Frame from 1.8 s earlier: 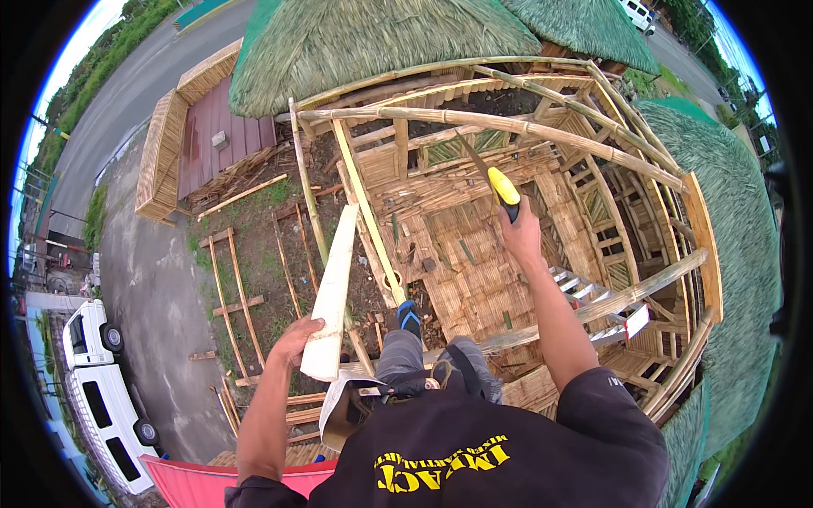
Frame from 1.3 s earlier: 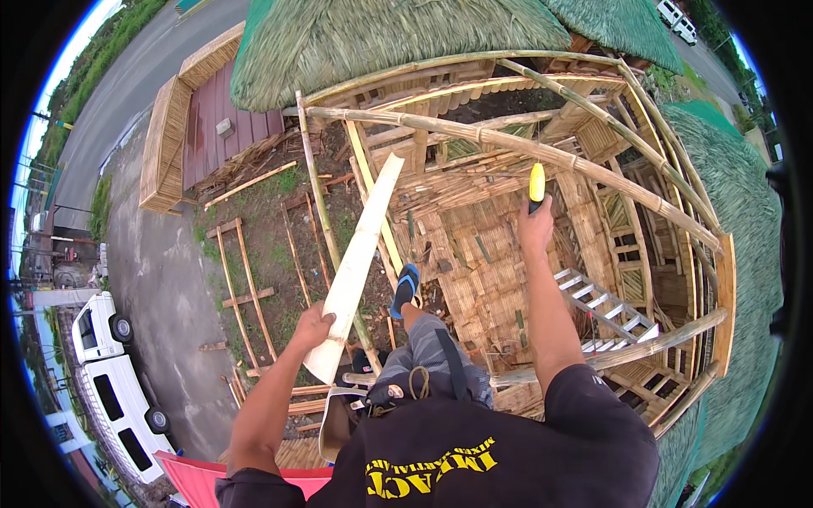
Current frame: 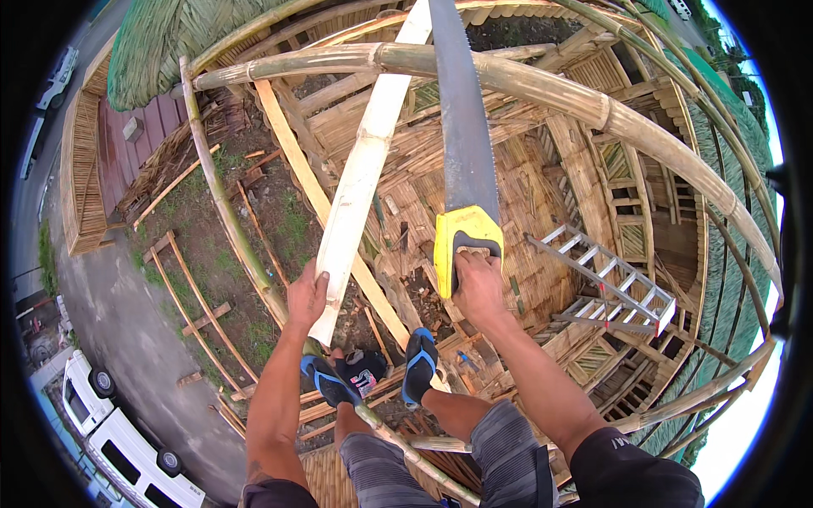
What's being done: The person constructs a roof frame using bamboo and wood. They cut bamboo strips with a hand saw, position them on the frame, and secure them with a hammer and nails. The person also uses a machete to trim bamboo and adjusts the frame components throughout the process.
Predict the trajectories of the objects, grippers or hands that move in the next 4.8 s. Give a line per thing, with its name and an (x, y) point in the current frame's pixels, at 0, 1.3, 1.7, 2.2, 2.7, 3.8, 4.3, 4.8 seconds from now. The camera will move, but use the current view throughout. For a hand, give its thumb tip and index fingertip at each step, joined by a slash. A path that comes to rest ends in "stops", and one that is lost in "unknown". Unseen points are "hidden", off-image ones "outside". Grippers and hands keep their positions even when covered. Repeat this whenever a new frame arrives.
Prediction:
hand saw with yellow handle: (467, 171) (701, 345) (683, 398) (616, 487) outside outside outside outside
short pale bamboo strip: (365, 165) (343, 85) (343, 85) (343, 85) (343, 85) hidden hidden hidden
left hand: (324, 274)/(317, 258) (675, 177)/(694, 156) (667, 161)/(689, 143) (683, 315)/(693, 301) (617, 417)/(624, 390) (606, 390)/(603, 375) (592, 422)/(595, 412) (648, 459)/(651, 462)
right hand: (448, 280)/(450, 261) (658, 370)/(669, 359) (661, 419)/(664, 410) (603, 495)/(596, 493) outside outside outside outside

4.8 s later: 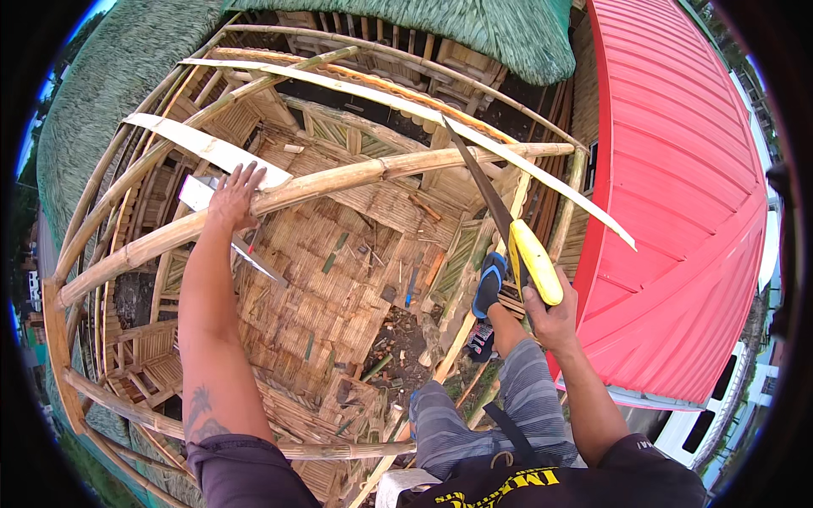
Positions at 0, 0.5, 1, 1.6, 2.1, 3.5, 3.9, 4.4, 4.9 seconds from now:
hand saw with yellow handle: (502, 216) (439, 31) outside (298, 5) (317, 11) (494, 131) (492, 136) (500, 129) (496, 131)
wide split bamboo strip: (569, 193) (569, 193) (569, 193) (569, 193) (569, 193) (546, 205) (545, 187) stops
left hand: (255, 228)/(261, 169) (258, 226)/(261, 178) (270, 207)/(264, 178) (258, 191)/(251, 172) (249, 193)/(248, 174) (482, 156)/(471, 162) (443, 151)/(470, 141) stops
right hand: (524, 287)/(532, 279) (490, 66)/(494, 62) outside (343, 3)/outside (341, 20)/(344, 19) (476, 136)/(480, 138) stops

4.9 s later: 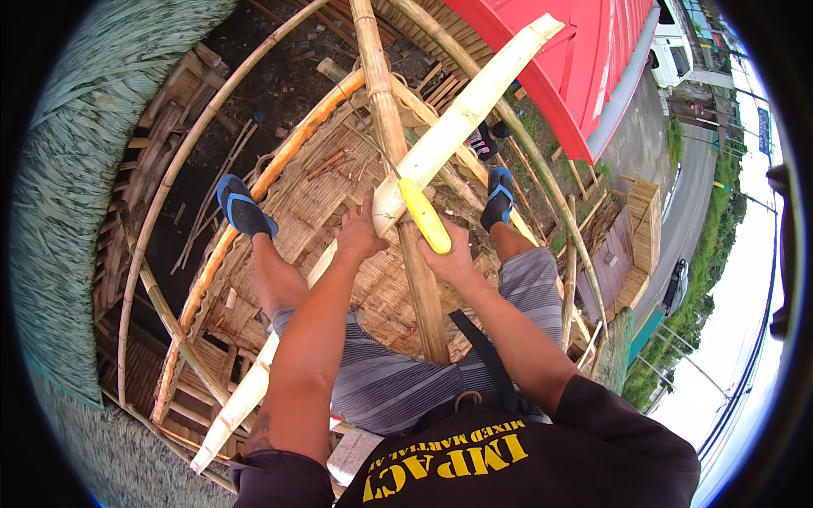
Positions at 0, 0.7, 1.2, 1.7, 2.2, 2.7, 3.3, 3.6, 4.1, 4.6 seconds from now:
hand saw with yellow handle: (398, 178) (409, 192) (394, 169) (402, 175) (434, 243) (437, 245) (414, 205) (398, 170) (455, 263) (317, 387)
wide split bamboo strip: (467, 108) (468, 109) (468, 108) (473, 104) (476, 98) (471, 106) (475, 104) (469, 91) (426, 99) (155, 257)
left hand: (382, 247)/(367, 191) (384, 245)/(365, 192) (386, 241)/(364, 191) (385, 249)/(362, 200) (428, 149)/(421, 108) (445, 170)/(421, 129) (437, 172)/(417, 134) (434, 142)/(414, 102) (464, 263)/(383, 194) (249, 431)/(224, 400)
right hand: (424, 247)/(427, 235) (437, 262)/(436, 244) (418, 234)/(423, 222) (424, 245)/(428, 235) (459, 314)/(455, 281) (453, 303)/(457, 286) (438, 279)/(438, 260) (423, 241)/(423, 228) (463, 225)/(416, 220) (240, 407)/(236, 364)

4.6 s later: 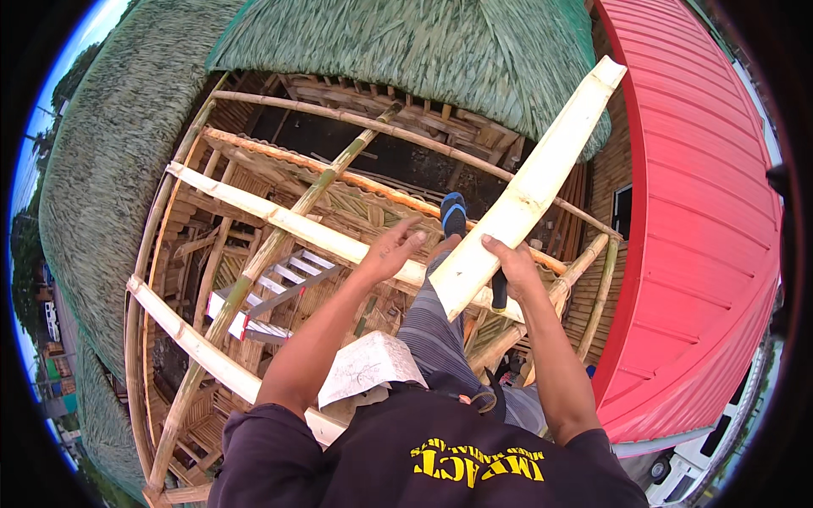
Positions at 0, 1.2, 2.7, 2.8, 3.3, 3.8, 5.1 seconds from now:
hand saw with yellow handle: (499, 286) (219, 209) (136, 190) (135, 189) (129, 186) (117, 199) (100, 256)
wide split bamboo strip: (533, 188) (193, 242) (138, 245) (139, 241) (136, 239) (125, 243) (116, 288)
left hand: (423, 240)/(417, 221) (258, 368)/(241, 388) (197, 319)/(182, 338) (199, 320)/(185, 340) (155, 281)/(147, 310) (162, 287)/(150, 308) (169, 246)/(178, 250)
right hand: (484, 237)/(484, 234) (235, 255)/(258, 234) (158, 179)/(158, 179) (157, 173)/(157, 175) (148, 162)/(146, 166) (128, 174)/(129, 176) (104, 212)/(105, 219)

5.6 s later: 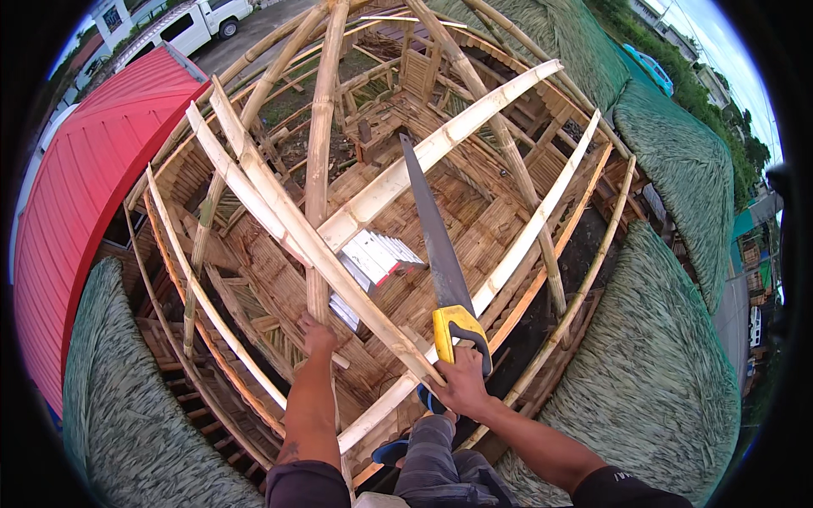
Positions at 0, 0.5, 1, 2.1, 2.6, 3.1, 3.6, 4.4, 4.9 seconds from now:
hand saw with yellow handle: (447, 279) (412, 245) (429, 243) (362, 142) (286, 190) (290, 180) (281, 180) (279, 177) (329, 157)
wide split bamboo strip: (309, 241) (295, 259) (364, 310) (342, 327) (333, 371) (317, 356) (326, 356) (335, 338) (348, 242)
left hand: (330, 328)/(300, 311) (331, 329)/(302, 312) (350, 311)/(337, 313) (347, 321)/(332, 329) (351, 364)/(337, 369) (343, 354)/(324, 363) (358, 353)/(335, 361) (368, 334)/(345, 346) (327, 222)/(293, 215)
right hand: (428, 381)/(436, 369) (425, 344)/(429, 332) (439, 340)/(439, 325) (395, 203)/(390, 202) (314, 252)/(296, 241) (330, 247)/(297, 223) (321, 229)/(289, 216) (309, 222)/(289, 215) (477, 306)/(471, 309)

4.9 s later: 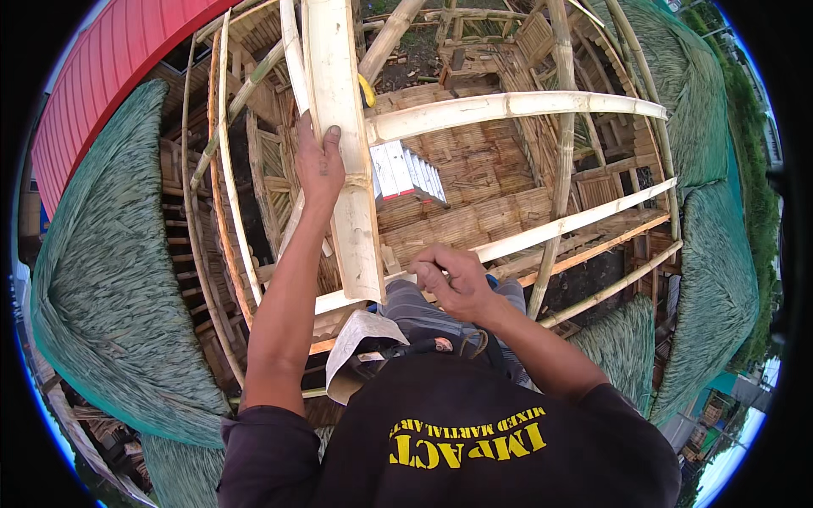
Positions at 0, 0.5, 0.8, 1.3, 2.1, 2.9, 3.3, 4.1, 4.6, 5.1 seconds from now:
wide split bamboo strip: (346, 152) (450, 106) (423, 148) (555, 200) (596, 251) (636, 163) (641, 136) (667, 152) (673, 147) (670, 161)
claw hammer with dark grip: hidden (428, 316) (411, 344) (534, 244) (612, 267) (659, 198) (664, 169) (675, 178) (687, 172) (683, 189)
left hand: (334, 127)/(310, 109) (403, 135)/(402, 99) (399, 167)/(397, 138) (500, 231)/(498, 204) (491, 137)/(487, 100) (564, 144)/(557, 152) (622, 266)/(620, 252) (631, 292)/(632, 278) (672, 221)/(667, 216) (631, 288)/(629, 280)
right hand: (409, 266)/(406, 265) (384, 341)/(386, 336) (432, 353)/(431, 340) (560, 217)/(533, 212) (622, 245)/(612, 242) (668, 178)/(659, 175) (678, 152)/(668, 147) (687, 155)/(676, 148) (700, 152)/(690, 146) (695, 170)/(684, 163)

